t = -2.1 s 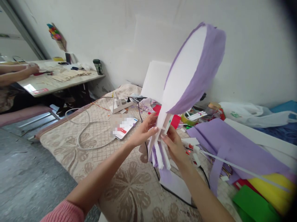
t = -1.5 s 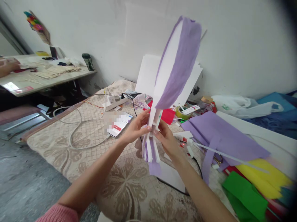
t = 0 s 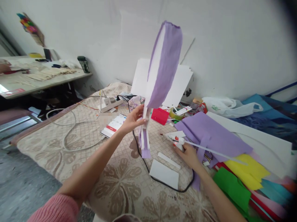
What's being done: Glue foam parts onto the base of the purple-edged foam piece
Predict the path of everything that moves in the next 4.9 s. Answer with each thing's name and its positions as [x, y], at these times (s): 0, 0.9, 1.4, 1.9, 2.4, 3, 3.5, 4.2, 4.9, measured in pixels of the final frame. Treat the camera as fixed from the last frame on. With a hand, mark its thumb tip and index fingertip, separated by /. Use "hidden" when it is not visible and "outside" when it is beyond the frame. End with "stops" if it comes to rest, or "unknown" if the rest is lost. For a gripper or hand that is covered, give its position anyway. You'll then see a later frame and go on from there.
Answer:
white hot glue gun: [177, 141] [179, 170] [175, 163] [172, 162] [174, 161] [177, 163] [177, 162] [179, 161] [181, 137]
right hand: [174, 147]/[175, 147] [179, 172]/[174, 165] [176, 166]/[172, 164] [175, 165]/[172, 166] [175, 164]/[174, 167] [177, 165]/[175, 166] [179, 166]/[178, 168] [179, 165]/[181, 171] [177, 141]/[177, 137]

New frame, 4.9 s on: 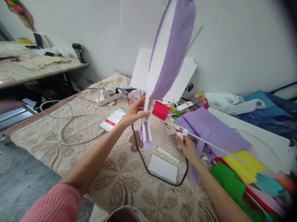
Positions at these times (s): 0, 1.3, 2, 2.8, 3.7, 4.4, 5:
purple-edged white foam piece: [163, 69] [165, 70] [165, 69] [165, 70] [167, 71] [171, 74] [168, 72]
right hand: [176, 136]/[176, 132] [145, 147]/[156, 139] [145, 141]/[154, 133] [145, 150]/[152, 132] [144, 142]/[149, 126] [144, 138]/[150, 122] [145, 136]/[151, 124]

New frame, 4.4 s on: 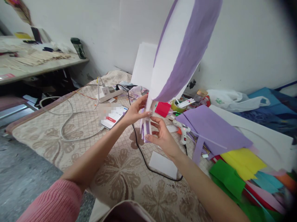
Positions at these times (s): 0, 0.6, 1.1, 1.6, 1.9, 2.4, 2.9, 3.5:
purple-edged white foam piece: [173, 69] [171, 66] [184, 73] [180, 72] [177, 70] [169, 66] stops
wide white foam rectangle: [163, 165] [163, 165] [163, 165] [163, 165] [163, 165] [163, 165] [162, 164] [152, 152]
left hand: [151, 115]/[151, 96] [151, 114]/[150, 95] [150, 121]/[146, 99] [148, 142]/[145, 100] [148, 145]/[145, 103] [148, 139]/[142, 102] stops
right hand: [145, 134]/[151, 119] [146, 133]/[152, 121] [145, 137]/[152, 123] [144, 138]/[151, 123] [145, 135]/[151, 121] [147, 130]/[148, 122] [159, 167]/[156, 152] [154, 154]/[151, 150]

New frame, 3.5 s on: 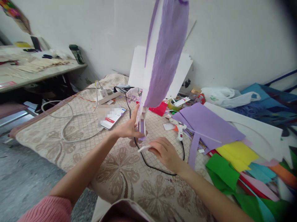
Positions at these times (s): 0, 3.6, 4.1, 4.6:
purple-edged white foam piece: [160, 68] [167, 69] stops
left hand: [146, 137]/[139, 103] [143, 120]/[141, 102] unknown
right hand: [151, 150]/[148, 146] [140, 138]/[145, 126] [138, 137]/[144, 124] [140, 136]/[143, 122]

